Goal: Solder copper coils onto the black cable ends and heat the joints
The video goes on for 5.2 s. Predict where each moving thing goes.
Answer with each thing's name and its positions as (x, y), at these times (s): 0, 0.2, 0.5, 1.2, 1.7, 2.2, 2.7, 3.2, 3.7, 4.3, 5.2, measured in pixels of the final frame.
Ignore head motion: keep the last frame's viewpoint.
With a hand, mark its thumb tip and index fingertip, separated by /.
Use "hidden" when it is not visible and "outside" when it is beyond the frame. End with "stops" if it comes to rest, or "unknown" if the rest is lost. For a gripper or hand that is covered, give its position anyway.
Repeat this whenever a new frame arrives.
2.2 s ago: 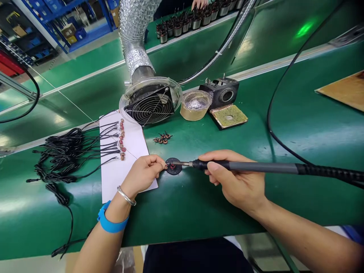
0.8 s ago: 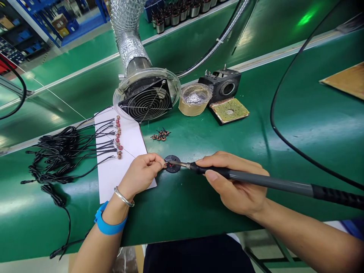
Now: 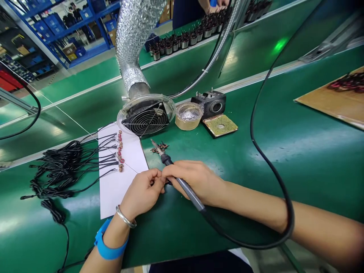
soldering iron: (181, 182) (180, 184) (181, 180) (221, 190) (240, 196) (239, 200) (245, 200) (187, 173) (181, 179) (180, 179) (245, 180)
bundled black cable: (91, 251) (91, 252) (91, 251) (106, 234) (107, 235) (107, 235) (108, 234) (115, 224) (114, 224) hidden hidden
right hand: (172, 177)/(165, 178) (173, 179)/(164, 179) (178, 179)/(165, 175) (198, 181)/(185, 173) (212, 190)/(204, 184) (212, 193)/(201, 187) (218, 193)/(207, 185) (177, 174)/(170, 172) (172, 178)/(163, 178) (175, 182)/(164, 173) (215, 176)/(203, 165)

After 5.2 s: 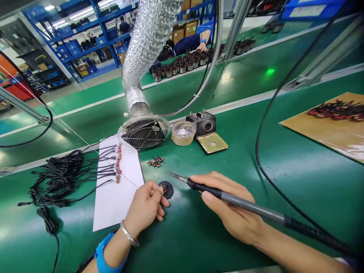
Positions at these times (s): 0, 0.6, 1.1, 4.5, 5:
soldering iron: (227, 196) (222, 189) (222, 191) hidden hidden

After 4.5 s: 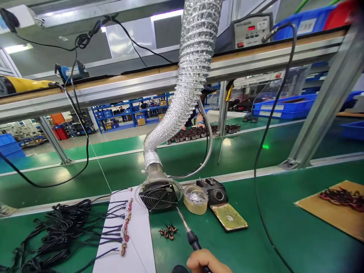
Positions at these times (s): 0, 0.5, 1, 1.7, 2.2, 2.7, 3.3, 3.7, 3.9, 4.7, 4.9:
thin solder wire: hidden hidden (143, 256) (144, 250) (146, 247) (146, 250) (145, 251) (145, 251) (147, 252) stops

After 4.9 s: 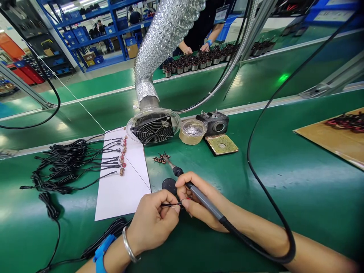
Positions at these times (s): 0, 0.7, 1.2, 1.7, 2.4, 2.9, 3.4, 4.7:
soldering iron: (193, 188) (194, 190) (196, 193) (198, 189) (200, 183) (195, 189) (197, 190) (203, 183)
bundled black cable: (111, 231) (110, 232) (110, 232) (113, 230) (115, 227) (116, 227) (118, 226) (120, 221)
left hand: (175, 208)/(176, 211) (174, 210)/(176, 212) (174, 208)/(177, 210) (175, 205)/(177, 204) (173, 204)/(176, 205) (175, 206)/(177, 208) (174, 206)/(177, 206) (173, 204)/(176, 203)
right hand: (181, 200)/(178, 189) (182, 202)/(178, 191) (183, 203)/(178, 190) (185, 199)/(179, 187) (190, 204)/(182, 186) (186, 212)/(177, 193) (188, 204)/(179, 190) (190, 202)/(181, 182)

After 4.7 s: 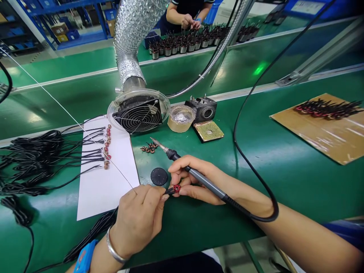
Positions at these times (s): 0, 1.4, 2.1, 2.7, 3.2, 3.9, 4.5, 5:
soldering iron: (192, 171) (188, 179) (191, 183) (185, 180) (144, 181) (105, 181) (180, 162) (162, 150)
bundled black cable: (102, 224) (99, 227) outside (88, 246) (89, 225) (40, 194) (28, 189) (28, 189)
bundled black cable: (17, 211) (17, 211) (17, 211) (17, 211) (17, 211) (17, 211) (9, 228) outside
small copper coil: (176, 188) (177, 189) hidden hidden hidden hidden (104, 173) (104, 173)
thin solder wire: (121, 173) (124, 171) (57, 148) (26, 188) (1, 206) outside (25, 146) (58, 131)
left hand: (161, 196)/(164, 195) (162, 197)/(166, 196) (133, 214)/(141, 213) (66, 268)/(68, 268) (38, 268)/(47, 254) (14, 206)/(28, 193) unknown
right hand: (179, 192)/(170, 172) (177, 195)/(169, 180) (177, 192)/(175, 192) (170, 190)/(170, 183) unknown

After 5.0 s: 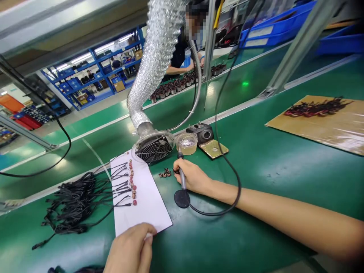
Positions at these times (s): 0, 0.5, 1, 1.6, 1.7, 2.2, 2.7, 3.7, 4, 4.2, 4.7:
soldering iron: (182, 173) (198, 195) (196, 193) (197, 195) (194, 198) (195, 191) (202, 192) (196, 194) (203, 189) (201, 192) (209, 180)
bundled black cable: (77, 270) (107, 249) (114, 238) (115, 240) (115, 240) (116, 238) (120, 234) (117, 238) (123, 236) (126, 235) (116, 232)
thin solder wire: (105, 168) (148, 197) (149, 194) (149, 191) (148, 188) (149, 184) (150, 190) (149, 190) (150, 193) (152, 188) (129, 175)
left hand: (152, 232)/(161, 231) (176, 209)/(181, 207) (179, 205)/(183, 204) (179, 204)/(181, 206) (177, 202)/(179, 205) (180, 193)/(180, 204) (188, 198)/(184, 216) (179, 198)/(179, 203) (181, 201)/(180, 204) (185, 203)/(185, 202) (162, 220)/(164, 218)
right hand: (180, 176)/(178, 173) (193, 201)/(185, 193) (189, 195)/(186, 193) (193, 195)/(183, 194) (193, 195)/(181, 193) (192, 198)/(181, 189) (195, 198)/(188, 187) (192, 192)/(184, 192) (196, 192)/(188, 188) (195, 195)/(188, 191) (201, 184)/(193, 177)

